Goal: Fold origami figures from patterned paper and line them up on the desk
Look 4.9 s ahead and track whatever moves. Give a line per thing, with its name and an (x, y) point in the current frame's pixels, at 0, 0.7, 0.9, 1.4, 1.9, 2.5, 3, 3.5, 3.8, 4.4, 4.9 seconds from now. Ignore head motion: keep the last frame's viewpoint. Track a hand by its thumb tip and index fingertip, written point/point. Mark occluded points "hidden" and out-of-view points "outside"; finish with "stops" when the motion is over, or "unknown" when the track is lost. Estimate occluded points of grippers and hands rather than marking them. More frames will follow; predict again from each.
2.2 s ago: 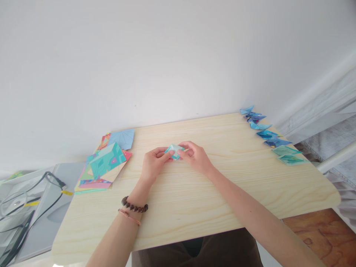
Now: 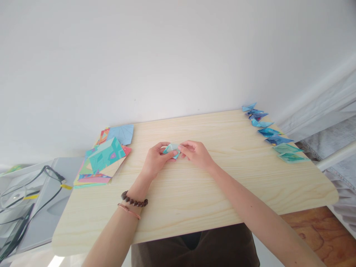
left hand: (178, 153)/(174, 147) (178, 155)/(177, 152) (177, 157)/(177, 155) (177, 156)/(177, 153) (177, 157)/(176, 153) (177, 154)/(178, 152) (177, 156)/(177, 152) (173, 151)/(174, 148) (173, 147)/(174, 147) (175, 151)/(175, 143) (173, 150)/(173, 146)
right hand: (180, 148)/(179, 149) (181, 147)/(180, 150) (180, 148)/(179, 149) (182, 146)/(181, 148) (180, 148)/(179, 147) (179, 151)/(182, 153) (178, 152)/(179, 150) (179, 152)/(182, 152) (177, 153)/(180, 153) (177, 156)/(179, 161) (176, 159)/(180, 162)

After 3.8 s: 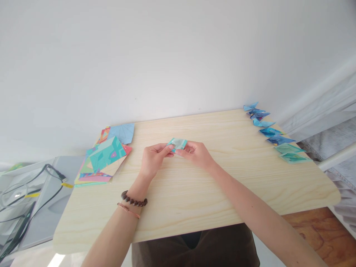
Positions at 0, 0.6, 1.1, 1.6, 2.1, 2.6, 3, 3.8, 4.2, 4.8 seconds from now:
teal patterned folded origami paper: (177, 145) (177, 148) (177, 149) (176, 151) (176, 152) (176, 152) (175, 151) (176, 153) (179, 150) (178, 148)
left hand: (173, 147)/(174, 146) (176, 150)/(176, 143) (174, 149)/(174, 145) (177, 152)/(178, 148) (174, 149)/(175, 144) (176, 149)/(175, 145) (173, 147)/(174, 143) (173, 154)/(176, 150) (170, 147)/(176, 152) (173, 148)/(175, 150)
right hand: (178, 152)/(181, 153) (177, 155)/(180, 160) (176, 158)/(180, 161) (177, 160)/(183, 163) (176, 161)/(182, 164) (177, 160)/(182, 163) (178, 157)/(185, 162) (182, 148)/(184, 153) (185, 145)/(187, 151) (182, 149)/(189, 156)

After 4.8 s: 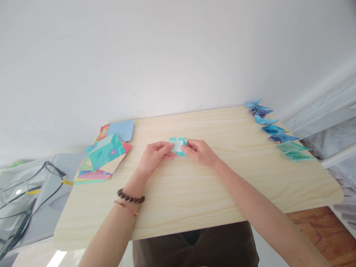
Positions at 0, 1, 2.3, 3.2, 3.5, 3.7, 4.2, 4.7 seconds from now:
teal patterned folded origami paper: (178, 146) (178, 154) (178, 154) stops
left hand: (173, 145)/(175, 147) (174, 150)/(173, 150) (178, 156)/(176, 149) (177, 159)/(176, 155) (170, 159)/(174, 155) (171, 159)/(175, 158) (166, 162)/(177, 160) (164, 164)/(175, 160)
right hand: (183, 147)/(189, 154) (183, 154)/(184, 150) (182, 157)/(183, 149) (183, 158)/(182, 155) (183, 157)/(181, 156) (184, 158)/(181, 158) (189, 159)/(182, 160) (192, 161)/(182, 160)

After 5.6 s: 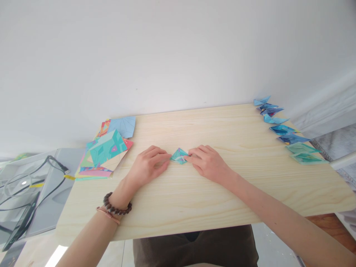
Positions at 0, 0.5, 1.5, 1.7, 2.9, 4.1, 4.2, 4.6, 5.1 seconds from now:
left hand: (167, 163)/(173, 157) (168, 160)/(170, 159) (169, 166)/(175, 160) (168, 168)/(180, 162) (166, 174)/(177, 166) (173, 150)/(176, 143) (172, 153)/(176, 146) (169, 160)/(180, 154) (174, 161)/(181, 156)
right hand: (194, 161)/(185, 159) (190, 158)/(185, 158) (192, 165)/(185, 162) (192, 165)/(186, 162) (193, 167)/(183, 164) (185, 145)/(183, 141) (184, 148)/(183, 143) (185, 148)/(181, 147) (185, 154)/(182, 153)

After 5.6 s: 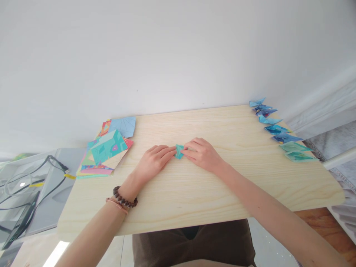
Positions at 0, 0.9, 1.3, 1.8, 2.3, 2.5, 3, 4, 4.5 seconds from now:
left hand: (172, 160)/(178, 153) (172, 155)/(174, 152) (172, 152)/(171, 153) (173, 152)/(170, 153) (172, 152)/(174, 146) (172, 153)/(179, 149) (172, 153)/(179, 150) stops
right hand: (186, 154)/(181, 154) (187, 151)/(184, 152) (185, 149)/(187, 149) (185, 148)/(188, 152) (185, 148)/(188, 147) stops

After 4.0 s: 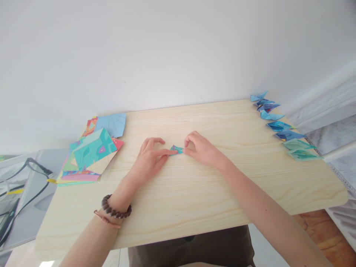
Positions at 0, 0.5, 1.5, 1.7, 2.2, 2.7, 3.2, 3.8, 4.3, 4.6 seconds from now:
teal patterned folded origami paper: (177, 150) (176, 150) (176, 148) (175, 149) (176, 149) (176, 149) (169, 146) (170, 147) (166, 145) (166, 146)
left hand: (167, 155)/(176, 152) (165, 155)/(176, 153) (166, 155)/(176, 151) (166, 155)/(176, 152) (166, 156)/(176, 151) (166, 156)/(175, 152) (167, 151)/(169, 142) (170, 154)/(176, 148) (168, 151)/(168, 146) (168, 151)/(167, 151)
right hand: (187, 149)/(186, 148) (186, 150)/(186, 148) (180, 149)/(185, 147) (180, 150)/(185, 147) (182, 149)/(185, 147) (188, 147)/(186, 145) (179, 151)/(176, 143) (177, 139)/(177, 142) (174, 146)/(174, 143) (173, 147)/(174, 145)

